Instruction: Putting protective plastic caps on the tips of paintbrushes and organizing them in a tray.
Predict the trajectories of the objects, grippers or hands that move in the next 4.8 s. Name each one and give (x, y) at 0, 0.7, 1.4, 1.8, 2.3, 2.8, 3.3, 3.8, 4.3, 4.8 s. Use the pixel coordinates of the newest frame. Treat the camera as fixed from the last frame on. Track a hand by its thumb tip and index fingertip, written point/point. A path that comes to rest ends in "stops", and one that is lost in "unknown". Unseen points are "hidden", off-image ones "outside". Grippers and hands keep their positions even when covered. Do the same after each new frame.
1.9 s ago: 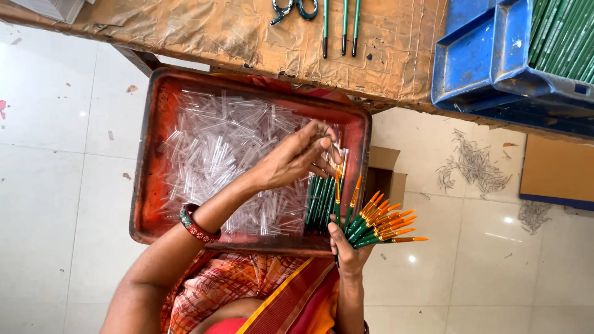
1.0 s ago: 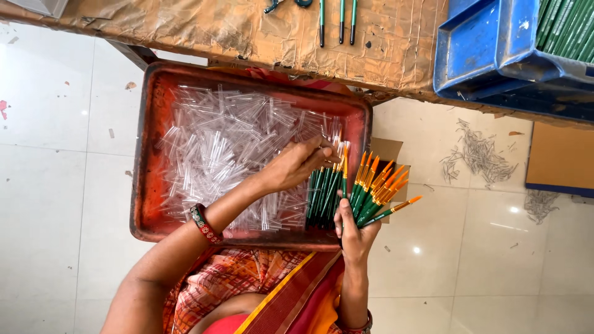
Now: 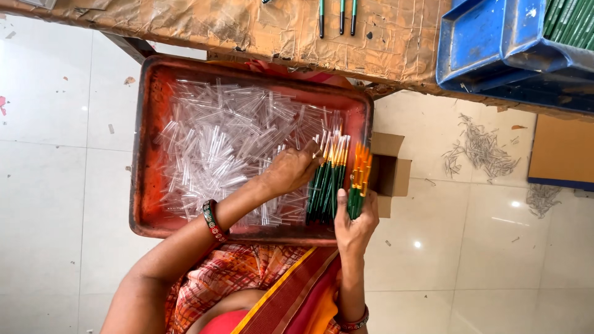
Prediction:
bunch of green paintbrushes: (357, 188) (366, 213) (352, 190) (366, 205) (365, 206) (357, 193) (363, 191) (374, 189) (368, 218) (350, 203)
clear plastic cap: hidden hidden hidden (340, 152) (337, 170) hidden hidden hidden hidden hidden
left hand: (320, 162)/(312, 152) (331, 133)/(333, 133) (306, 165)/(295, 166) (332, 154)/(340, 148) (341, 175)/(332, 176) (298, 180)/(298, 186) (305, 192)/(297, 198) (299, 182)/(292, 186) (330, 153)/(344, 147) (332, 168)/(330, 164)
right hand: (342, 191)/(352, 186) (335, 216)/(339, 207) (338, 192)/(346, 190) (338, 205)/(340, 196) (335, 206)/(339, 196) (340, 192)/(348, 191) (338, 193)/(336, 185) (354, 191)/(348, 183) (338, 213)/(342, 207) (332, 200)/(336, 199)

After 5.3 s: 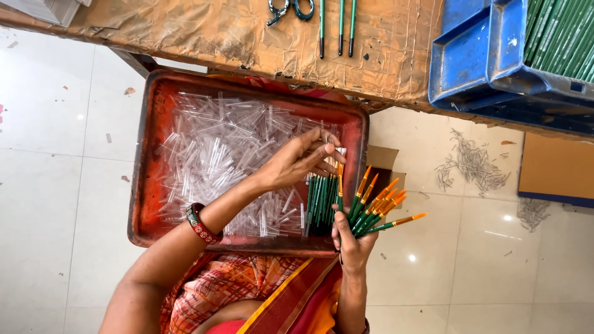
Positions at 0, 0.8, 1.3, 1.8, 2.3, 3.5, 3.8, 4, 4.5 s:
bunch of green paintbrushes: (366, 215) (371, 196) (367, 223) (345, 201) (362, 210) (344, 177) (344, 174) (344, 175) (350, 172)
left hand: (331, 146)/(336, 147) (327, 163)/(316, 153) (332, 132)/(340, 140) (313, 173)/(300, 168) (328, 161)/(334, 159) (304, 157)/(301, 158) (307, 154)/(302, 156) (303, 152)/(297, 153) (302, 164)/(295, 158)
right hand: (339, 212)/(336, 207) (351, 200)/(350, 190) (336, 222)/(338, 212) (334, 201)/(345, 200) (339, 210)/(331, 203) (329, 188)/(331, 176) (327, 183)/(324, 174) (328, 182)/(324, 173) (335, 178)/(329, 172)

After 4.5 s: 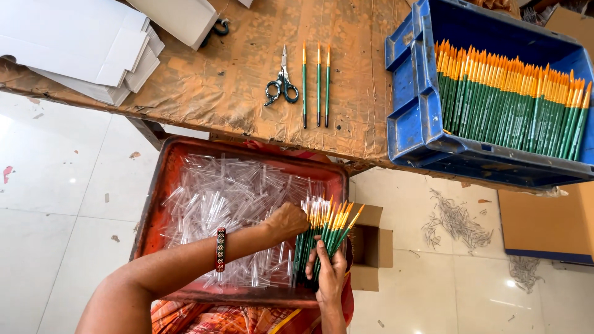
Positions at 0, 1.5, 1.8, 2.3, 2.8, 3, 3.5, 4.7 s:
bunch of green paintbrushes: (334, 238) (351, 260) (348, 274) (332, 254) (338, 254) (339, 256) (344, 261) (347, 276)
clear plastic cap: hidden (317, 233) (323, 216) hidden hidden hidden hidden hidden
left hand: (292, 232)/(286, 226) (318, 239)/(318, 237) (321, 213)/(330, 215) (311, 232)/(310, 231) (290, 242)/(289, 240) (289, 247)/(286, 242) (289, 243)/(289, 246) (317, 205)/(323, 207)
right hand: (322, 243)/(316, 238) (335, 265)/(331, 257) (325, 275)/(322, 272) (327, 258)/(333, 248) (327, 264)/(327, 254) (330, 264)/(327, 255) (337, 267)/(328, 259) (325, 278)/(322, 274)

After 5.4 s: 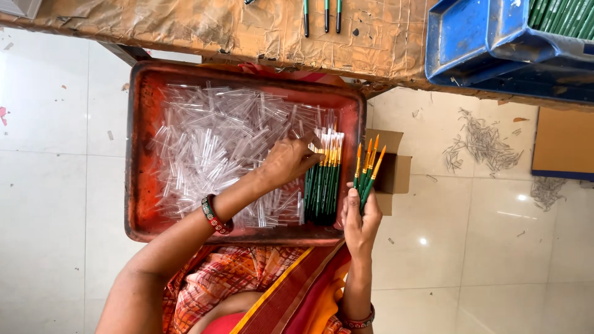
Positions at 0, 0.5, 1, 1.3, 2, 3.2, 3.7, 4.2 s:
bunch of green paintbrushes: (364, 183) (357, 197) (353, 185) (360, 182) (361, 194) hidden hidden hidden
left hand: (323, 155)/(317, 140) (334, 139)/(344, 141) (323, 154)/(319, 152) (297, 167)/(299, 162) (285, 158)/(286, 158) unknown
right hand: (352, 190)/(347, 185) (338, 203)/(334, 199) (340, 188)/(342, 176) (349, 189)/(344, 180) (344, 204)/(337, 199) unknown

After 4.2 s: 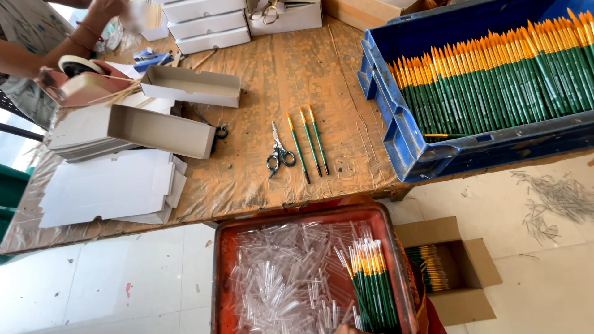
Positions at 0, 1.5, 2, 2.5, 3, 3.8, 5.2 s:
bunch of green paintbrushes: hidden (396, 280) (395, 283) (394, 289) (409, 276) (405, 302) (393, 292)
clear plastic cap: hidden hidden (365, 243) (368, 258) hidden hidden hidden
left hand: outside/(378, 329) (363, 265)/(365, 243) (358, 248)/(368, 245) (366, 254)/(368, 256) (341, 284)/(341, 288) (363, 258)/(365, 248) (346, 272)/(350, 264)

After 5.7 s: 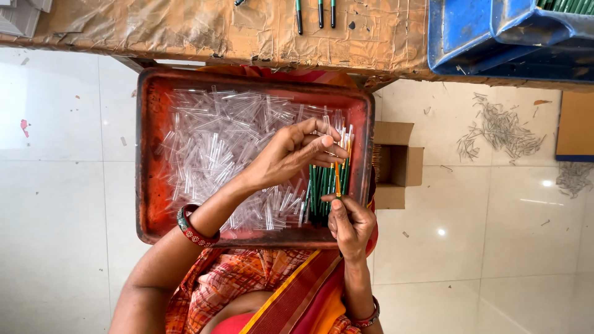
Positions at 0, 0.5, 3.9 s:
left hand: (328, 141)/(338, 141) (330, 156)/(323, 156) (331, 232)/(336, 224)
right hand: (337, 202)/(325, 200) (329, 181)/(341, 164) outside

